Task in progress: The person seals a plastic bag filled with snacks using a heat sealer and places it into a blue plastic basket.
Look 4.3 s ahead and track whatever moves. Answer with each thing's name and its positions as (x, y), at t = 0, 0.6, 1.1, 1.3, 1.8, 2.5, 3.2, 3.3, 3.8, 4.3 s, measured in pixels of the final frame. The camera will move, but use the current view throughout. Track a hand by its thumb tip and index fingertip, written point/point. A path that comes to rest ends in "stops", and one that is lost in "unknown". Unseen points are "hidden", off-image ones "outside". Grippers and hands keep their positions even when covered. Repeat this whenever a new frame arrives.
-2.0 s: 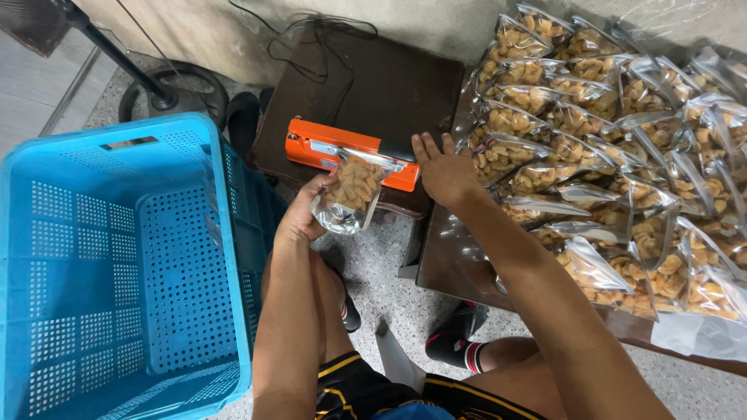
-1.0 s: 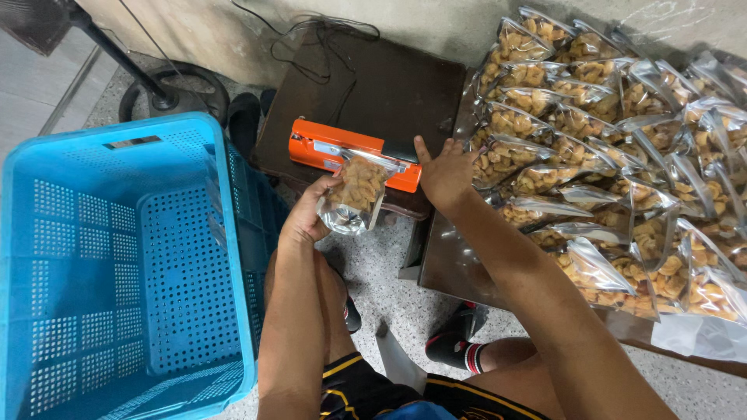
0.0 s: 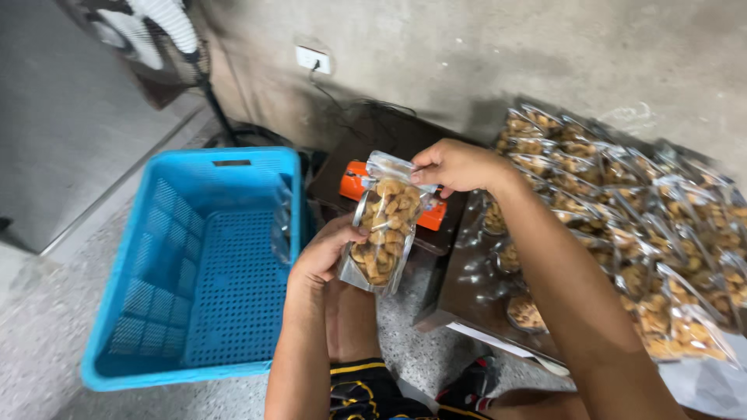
orange heat sealer: (391, 195) (391, 195) (391, 195) (391, 195) (391, 195) (391, 195) (391, 195) (391, 195) (391, 195) (405, 185)
clear snack pouch: (384, 224) (237, 225) hidden hidden hidden hidden hidden hidden hidden hidden
clear snack pouch: (529, 195) (529, 195) (529, 195) (529, 195) (529, 195) (529, 195) (512, 204) (516, 202) (481, 202) (423, 214)
left hand: (363, 233)/(382, 219) (219, 194)/(212, 189) (276, 248)/(269, 259) (286, 244)/(278, 269) (330, 184)/(317, 196) (366, 177)/(357, 185) (405, 187)/(395, 192) (424, 201)/(415, 204) (469, 237)/(457, 191) (415, 215)/(420, 215)
right hand: (411, 179)/(406, 178) (239, 189)/(227, 184) (293, 203)/(285, 192) (312, 205)/(313, 199) (485, 211)/(484, 210) (456, 219)/(456, 214) (511, 199)/(512, 186) (527, 190)/(530, 180) (503, 191)/(498, 191) (467, 187)/(458, 157)

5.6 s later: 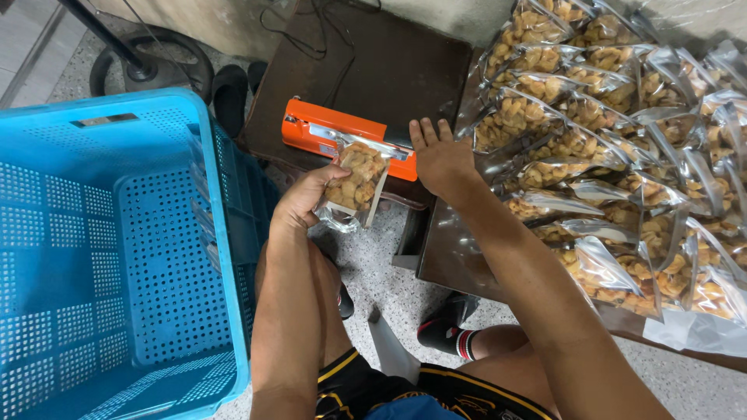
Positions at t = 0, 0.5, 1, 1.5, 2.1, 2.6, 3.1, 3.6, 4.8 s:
clear snack pouch: (355, 183) (356, 183) (356, 210) (291, 293) (26, 414) hidden hidden hidden hidden
clear snack pouch: (538, 224) (538, 224) (538, 224) (538, 224) (538, 224) (538, 224) (538, 224) (520, 228) (356, 189)
left hand: (346, 168)/(358, 168) (345, 169)/(354, 169) (345, 195)/(361, 193) (292, 276)/(312, 233) (68, 307)/(51, 309) (219, 287)/(215, 292) (236, 246)/(220, 265) (477, 250)/(461, 186) (335, 172)/(353, 169)
right hand: (428, 156)/(415, 121) (433, 157)/(415, 121) (445, 156)/(421, 108) (353, 173)/(352, 168) (83, 298)/(68, 284) (197, 279)/(184, 265) (428, 212)/(432, 204) (547, 190)/(545, 191) (434, 159)/(420, 122)

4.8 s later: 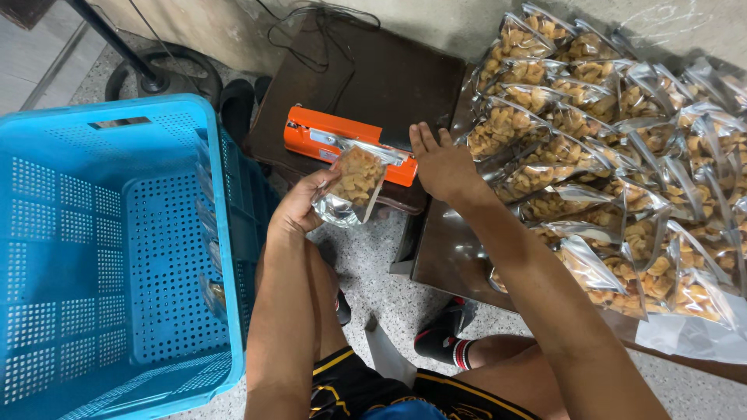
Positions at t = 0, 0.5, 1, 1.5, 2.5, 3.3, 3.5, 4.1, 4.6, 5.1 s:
clear snack pouch: (353, 184) (355, 184) (354, 183) (355, 187) (63, 344) (230, 328) (229, 332) hidden hidden hidden
clear snack pouch: hidden hidden hidden hidden hidden hidden hidden hidden (486, 209) (376, 207)
left hand: (334, 170)/(351, 169) (336, 170)/(352, 171) (334, 170)/(349, 174) (335, 176)/(352, 174) (71, 309)/(4, 261) (229, 305)/(220, 297) (229, 311)/(221, 312) (401, 213)/(386, 212) (463, 240)/(463, 178) (373, 197)/(385, 204)
right hand: (428, 161)/(416, 126) (424, 163)/(416, 131) (420, 164)/(415, 131) (428, 165)/(414, 130) (102, 248)/(89, 238) (217, 297)/(199, 298) (222, 306)/(218, 309) (515, 169)/(516, 151) (532, 186)/(523, 185) (439, 148)/(418, 101)

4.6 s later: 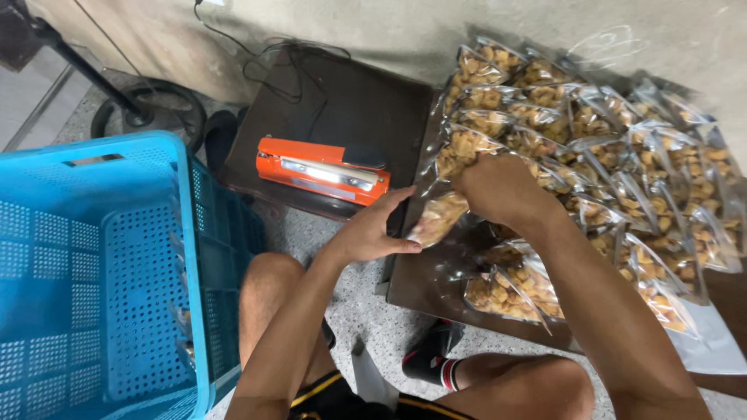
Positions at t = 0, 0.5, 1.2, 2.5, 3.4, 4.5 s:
orange heat sealer: (323, 170) (323, 170) (307, 176) (308, 174) (302, 173) (302, 173)
clear snack pouch: (439, 218) (338, 224) (322, 217) (322, 217) (319, 240) (64, 257)
left hand: (415, 248)/(411, 191) (332, 215)/(346, 221) (311, 198)/(326, 204) (312, 197)/(326, 202) (299, 252)/(319, 226) outside
right hand: (477, 193)/(471, 194) (391, 165)/(367, 124) (383, 183)/(366, 154) (384, 190)/(367, 157) (347, 193)/(351, 199) (97, 204)/(63, 174)

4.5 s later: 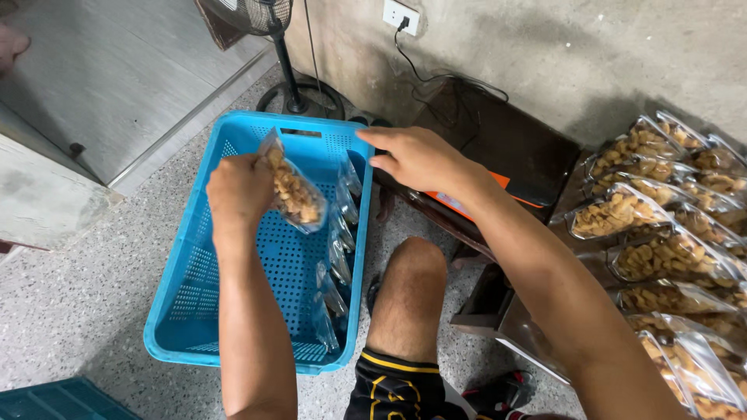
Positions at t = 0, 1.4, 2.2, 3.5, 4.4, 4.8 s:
clear snack pouch: (292, 189) (326, 186) stops
clear snack pouch: hidden (621, 365) (478, 243) (463, 233) (479, 244) (497, 268)
left hand: (268, 158)/(264, 160) (593, 282)/(586, 275) (494, 234)/(490, 242) (474, 214)/(474, 225) (485, 238)/(486, 244) (507, 276)/(512, 269)
right hand: (371, 162)/(358, 131) (660, 354)/(659, 357) (571, 229)/(568, 185) (555, 250)/(543, 207) (575, 244)/(572, 191) (581, 228)/(565, 216)

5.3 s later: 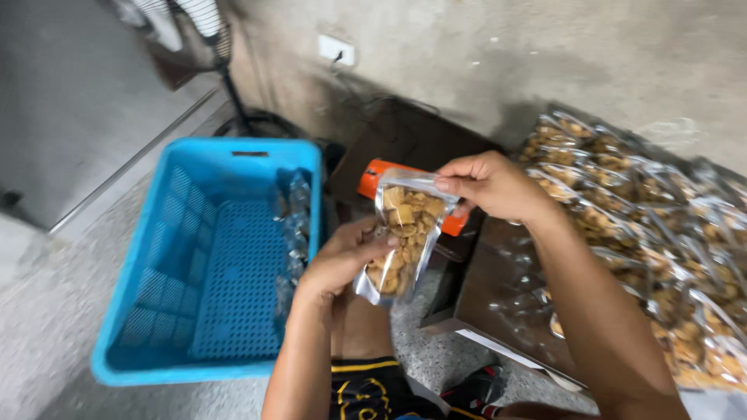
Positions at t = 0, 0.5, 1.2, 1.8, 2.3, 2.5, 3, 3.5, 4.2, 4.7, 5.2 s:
orange heat sealer: (403, 195) (403, 195) (403, 195) (403, 195) (403, 195) (403, 195) (430, 195) (424, 192) (428, 189) (432, 192) (422, 183)
clear snack pouch: (404, 237) (250, 195) (281, 220) hidden hidden hidden hidden hidden hidden hidden hidden
clear snack pouch: (550, 198) (550, 198) (550, 198) (550, 198) (540, 217) (501, 248) (430, 229) (417, 223) (417, 220) (420, 225) (415, 242)
left hand: (398, 241)/(402, 223) (235, 175)/(219, 161) (274, 222)/(259, 221) (422, 174)/(417, 176) (499, 239)/(486, 216) (503, 263)/(497, 228) (430, 215)/(434, 222) (417, 205)/(422, 213) (420, 203)/(422, 213) (420, 209)/(425, 218) (409, 243)/(413, 225)
right hand: (438, 181)/(429, 185) (258, 153)/(251, 147) (294, 213)/(281, 198) (519, 186)/(518, 164) (574, 208)/(567, 206) (549, 212)/(540, 207) (504, 215)/(492, 180) (496, 223)/(481, 186) (498, 223)/(481, 188) (501, 223)/(483, 187) (466, 206)/(461, 194)

